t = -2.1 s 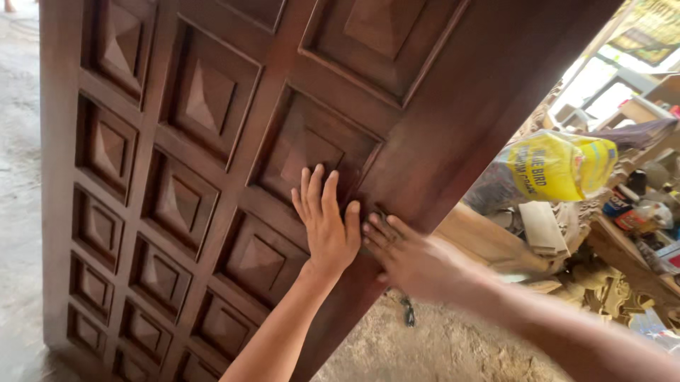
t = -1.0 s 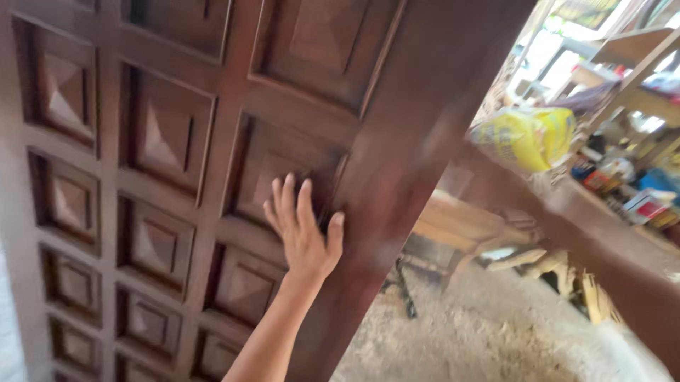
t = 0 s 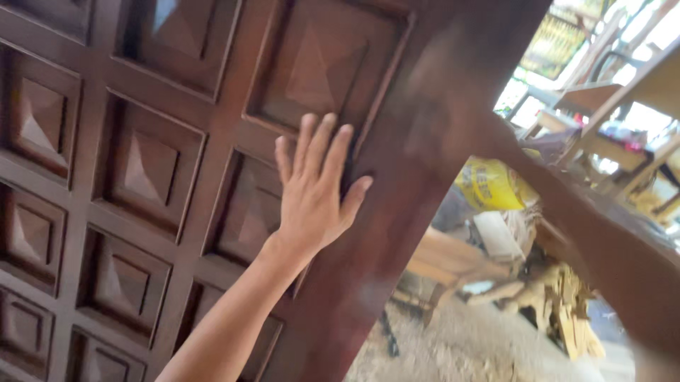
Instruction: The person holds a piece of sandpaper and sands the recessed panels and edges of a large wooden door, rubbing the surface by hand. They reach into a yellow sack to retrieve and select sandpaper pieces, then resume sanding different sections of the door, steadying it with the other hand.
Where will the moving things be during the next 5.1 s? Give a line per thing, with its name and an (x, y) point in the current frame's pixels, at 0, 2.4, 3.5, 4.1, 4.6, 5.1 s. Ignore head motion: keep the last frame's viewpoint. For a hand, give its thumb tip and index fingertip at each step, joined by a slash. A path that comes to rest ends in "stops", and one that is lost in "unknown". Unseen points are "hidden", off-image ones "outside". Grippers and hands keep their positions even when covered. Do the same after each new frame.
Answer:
left hand: (364, 183)/(339, 134) (116, 274)/(211, 240) outside outside outside outside

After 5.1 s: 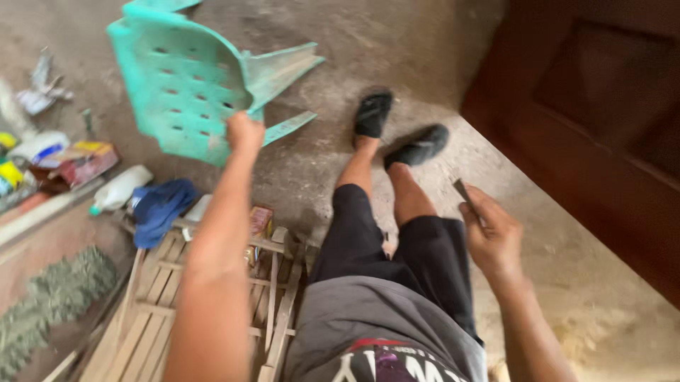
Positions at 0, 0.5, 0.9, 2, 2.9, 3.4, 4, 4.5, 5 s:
dark folded sandpaper: (467, 201) (530, 242) (542, 250) outside (528, 188) (563, 202) hidden hidden hidden
green plastic stool: (189, 87) outside outside outside outside outside hidden hidden hidden
left hand: (261, 111)/(253, 110) outside (510, 95)/(493, 41) (504, 11)/(526, 0) outside outside unknown
right hand: (464, 204)/(467, 188) (526, 249)/(535, 234) (539, 257)/(548, 238) outside (526, 197)/(528, 182) (559, 210)/(566, 195) unknown

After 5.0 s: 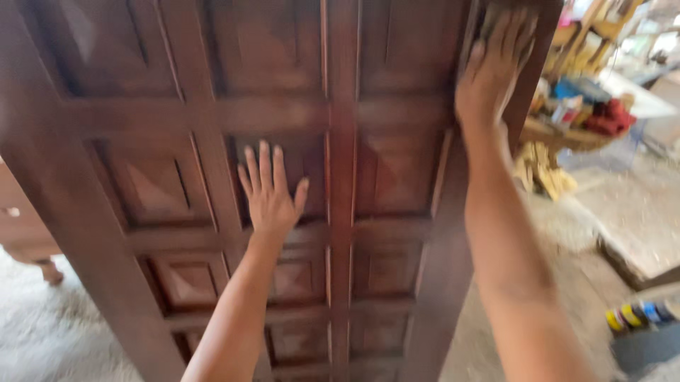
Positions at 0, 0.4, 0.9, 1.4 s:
dark folded sandpaper: (506, 29) (491, 68) outside outside
right hand: (478, 44)/(506, 14) (468, 82)/(494, 53) outside outside

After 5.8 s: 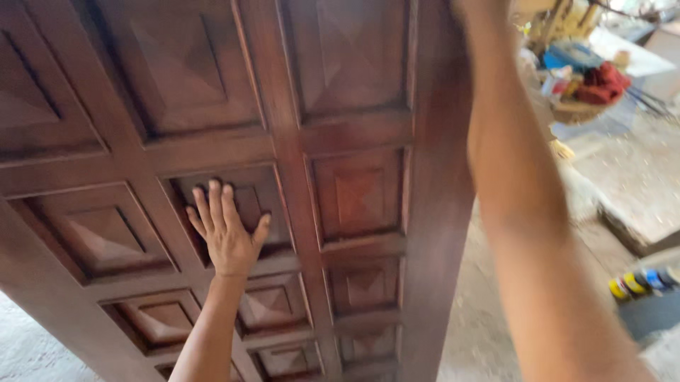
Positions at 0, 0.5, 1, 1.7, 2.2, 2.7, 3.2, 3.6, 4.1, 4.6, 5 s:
dark folded sandpaper: hidden hidden hidden (506, 79) (347, 104) (325, 62) (311, 200) (418, 131) (386, 68) outside outside
left hand: (268, 215)/(225, 187) (269, 216)/(227, 186) (270, 214)/(227, 186) (270, 212)/(227, 184) (276, 207)/(238, 179) stops
right hand: (453, 4)/(463, 10) (439, 182)/(458, 153) unknown

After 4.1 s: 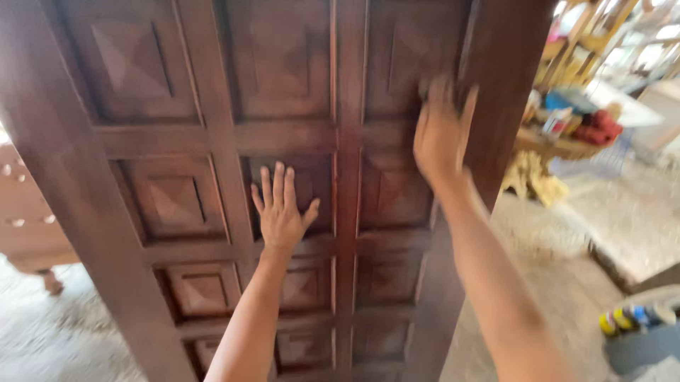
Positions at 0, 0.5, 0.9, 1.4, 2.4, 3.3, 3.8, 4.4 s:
dark folded sandpaper: (431, 88) (440, 22) (415, 24) (403, 115) (426, 210) (407, 236) (351, 156) (313, 255)
left hand: (317, 198)/(288, 169) (318, 198)/(290, 168) (318, 197)/(289, 168) (319, 197)/(291, 168) (319, 199)/(291, 173) (316, 199)/(286, 173) (315, 202)/(290, 173) (302, 259)/(308, 253)
right hand: (432, 98)/(442, 75) (427, 50)/(441, 23) (413, 38)/(408, 16) (406, 129)/(403, 115) (419, 214)/(417, 202) (405, 247)/(404, 238) (353, 187)/(357, 166) (329, 256)/(327, 250)

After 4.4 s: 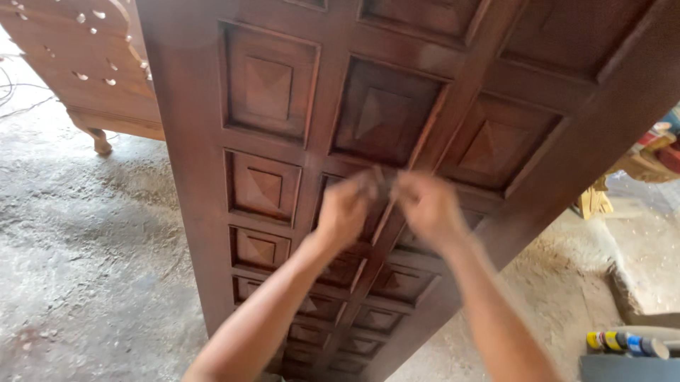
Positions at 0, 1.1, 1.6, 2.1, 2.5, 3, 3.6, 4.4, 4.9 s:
dark folded sandpaper: (382, 185) (372, 87) (380, 165) (392, 177) (444, 65) hidden hidden hidden hidden
left hand: (370, 185)/(376, 181) (370, 117)/(378, 85) (394, 184)/(400, 161) (385, 177)/(389, 167) (423, 100)/(448, 69) outside outside outside outside
right hand: (400, 190)/(399, 184) (483, 76)/(510, 53) (489, 83)/(513, 54) (488, 79)/(513, 52) (486, 74)/(513, 52) (477, 74)/(509, 50) stops

